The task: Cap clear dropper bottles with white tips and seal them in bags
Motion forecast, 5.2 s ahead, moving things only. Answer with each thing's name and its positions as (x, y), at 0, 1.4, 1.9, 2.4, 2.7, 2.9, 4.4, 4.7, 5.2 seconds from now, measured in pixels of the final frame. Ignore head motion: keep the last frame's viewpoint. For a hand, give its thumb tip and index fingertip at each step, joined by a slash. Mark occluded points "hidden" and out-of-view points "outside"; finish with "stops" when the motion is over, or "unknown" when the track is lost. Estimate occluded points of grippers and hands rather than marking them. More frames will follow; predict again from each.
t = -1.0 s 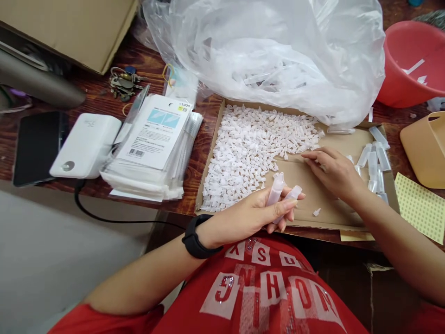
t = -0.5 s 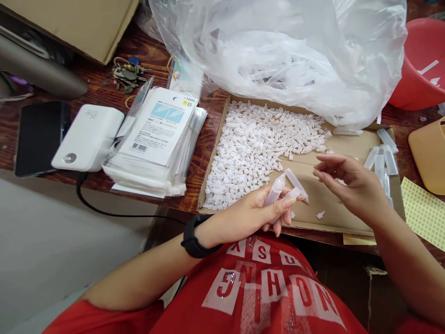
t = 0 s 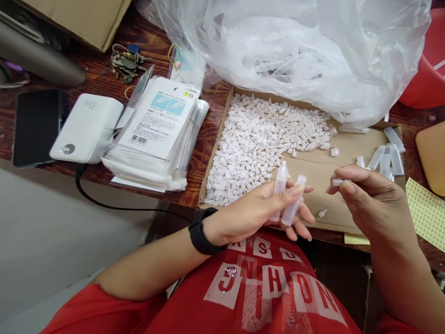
pair of clear dropper bottles: (286, 197) (285, 186) (300, 208) (312, 224) (307, 213) (283, 198) stops
white dropper tip: (337, 183) (300, 164) (326, 203) (340, 224) (335, 212) (297, 172) (280, 175) stops
left hand: (304, 182)/(311, 192) (309, 173)/(312, 183) (323, 217)/(321, 213) (335, 233)/(332, 229) (332, 225)/(332, 224) (309, 183)/(319, 196) (296, 176)/(304, 195) (296, 177)/(303, 194) (292, 177)/(301, 192)
right hand: (337, 185)/(337, 170) (355, 195)/(341, 187) (318, 227)/(312, 224) (305, 229)/(302, 222) (307, 223)/(301, 216) (315, 218)/(317, 220) (308, 226)/(309, 230) (309, 226)/(310, 232) (312, 223)/(310, 229)

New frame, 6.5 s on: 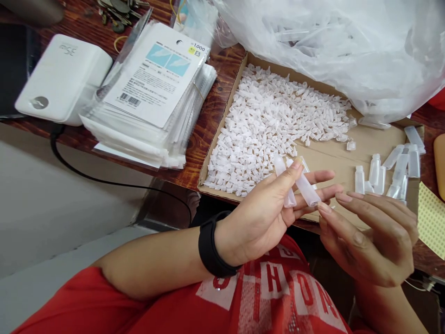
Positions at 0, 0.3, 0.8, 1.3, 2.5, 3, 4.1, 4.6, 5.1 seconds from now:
left hand: (301, 162)/(314, 173) (299, 163)/(318, 178) (298, 163)/(328, 178) (298, 166)/(327, 177) (300, 167)/(321, 180) (296, 164)/(315, 175) (295, 155)/(308, 170) (299, 168)/(317, 182) (305, 164)/(308, 174)
right hand: (320, 210)/(318, 212) (321, 207)/(316, 207) (321, 214)/(314, 216) (318, 212)/(320, 219) (319, 209)/(319, 213) (315, 207)/(314, 213) (307, 212)/(320, 201) (322, 209)/(323, 206) (357, 196)/(372, 170)

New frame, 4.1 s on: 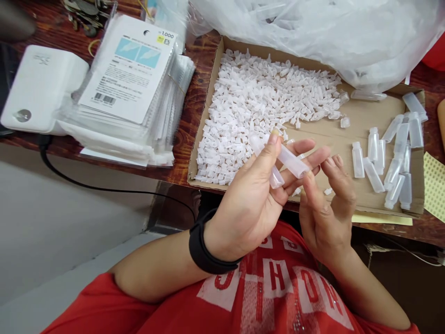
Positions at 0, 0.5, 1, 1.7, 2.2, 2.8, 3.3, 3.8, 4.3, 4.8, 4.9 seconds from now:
pair of clear dropper bottles: (280, 161) (286, 169) (283, 165) (291, 168) (290, 185) (293, 193) (298, 196) (305, 195) (263, 144) (286, 150) (295, 146)
left hand: (279, 133)/(292, 144) (287, 147)/(302, 157) (292, 142)/(295, 152) (317, 173)/(313, 177) (313, 197)/(310, 199) (298, 197)/(314, 186) (299, 200)/(316, 188) (301, 196)/(315, 188) (257, 100)/(281, 133) (212, 102)/(190, 65) (133, 47)/(107, 26)
right hand: (302, 195)/(306, 175) (318, 190)/(309, 180) (354, 171)/(363, 137) (346, 133)/(343, 107) (333, 196)/(323, 179) (316, 201)/(320, 192) (316, 197)/(317, 188) (327, 186)/(329, 214) (278, 181)/(289, 147) (290, 169)/(302, 152) (302, 166)/(311, 151)

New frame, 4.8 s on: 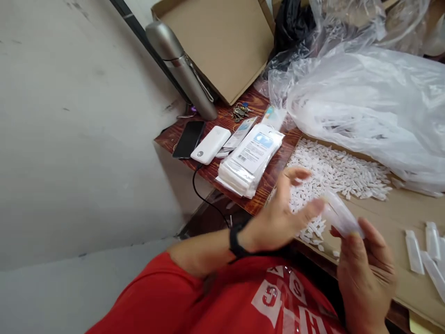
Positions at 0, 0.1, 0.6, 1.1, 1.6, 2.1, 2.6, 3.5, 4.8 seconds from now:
pair of clear dropper bottles: (341, 216) (348, 215) (338, 214) (345, 221) (359, 236) (346, 240) hidden hidden hidden
clear bag with printed card: (256, 150) (256, 150) (246, 135) (288, 145) (333, 172) (346, 199) (359, 223) (349, 216) (349, 203)
thin white adhesive backing strip: hidden hidden hidden (287, 209) (308, 231) (331, 254) (356, 280) (337, 275) hidden
left hand: (327, 197)/(310, 171) (285, 157)/(275, 146) (247, 129)/(240, 136) (284, 146)/(284, 133) (324, 175)/(330, 166) (341, 197)/(346, 196) (361, 220)/(369, 220) (353, 234)/(355, 211) (358, 223)/(327, 182)
right hand: (344, 233)/(354, 222) (354, 234)/(362, 223) (345, 231)/(351, 218) (354, 237)/(357, 225) (369, 257)/(380, 246) (339, 258)/(356, 246) (364, 243)/(365, 218) (364, 254)/(371, 226) (339, 251)/(332, 240)

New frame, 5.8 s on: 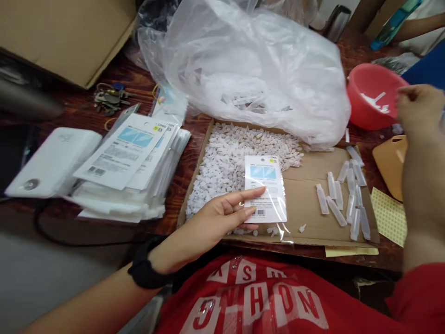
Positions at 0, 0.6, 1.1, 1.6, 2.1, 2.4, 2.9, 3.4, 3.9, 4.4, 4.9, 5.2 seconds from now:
clear bag with printed card: (265, 189) (274, 208) (266, 214) (261, 211) (262, 209) (261, 209) (261, 207) (259, 208) (255, 206) (249, 201) (259, 200) (259, 207)
left hand: (263, 209)/(267, 190) (268, 228)/(278, 206) (261, 249)/(277, 216) (254, 262)/(274, 214) (257, 248)/(273, 213) (257, 247)/(274, 214) (257, 247)/(271, 209) (254, 247)/(270, 209) (253, 246)/(269, 210) (245, 228)/(260, 203) (247, 244)/(263, 220) (248, 243)/(252, 204)
right hand: (395, 89)/(396, 93) (307, 237)/(292, 234) (271, 258)/(268, 256) (260, 241)/(263, 243) (258, 239)/(263, 240) (259, 237)/(263, 240) (256, 234)/(262, 238) (256, 237)/(260, 241) (256, 237)/(259, 241) (276, 234)/(277, 207) (284, 233)/(288, 238) (283, 238)/(288, 245)

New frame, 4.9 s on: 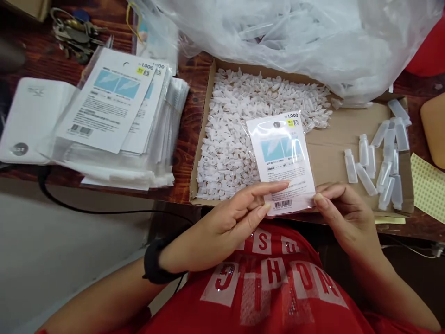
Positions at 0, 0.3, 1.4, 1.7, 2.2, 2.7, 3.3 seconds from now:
clear bag with printed card: (282, 163) (281, 171) (304, 225) (308, 231) (302, 232) (323, 172) (292, 179)
left hand: (270, 211)/(287, 186) (270, 211)/(271, 169) (326, 229)/(293, 212) (320, 222)/(291, 234) (318, 228)/(285, 240) (312, 188)/(306, 159) (314, 212)/(305, 187)
right hand: (312, 200)/(317, 205) (311, 205)/(317, 213) (342, 245)/(326, 240) (338, 230)/(335, 217) (331, 232)/(317, 204) (361, 191)/(373, 167) (330, 205)/(338, 179)

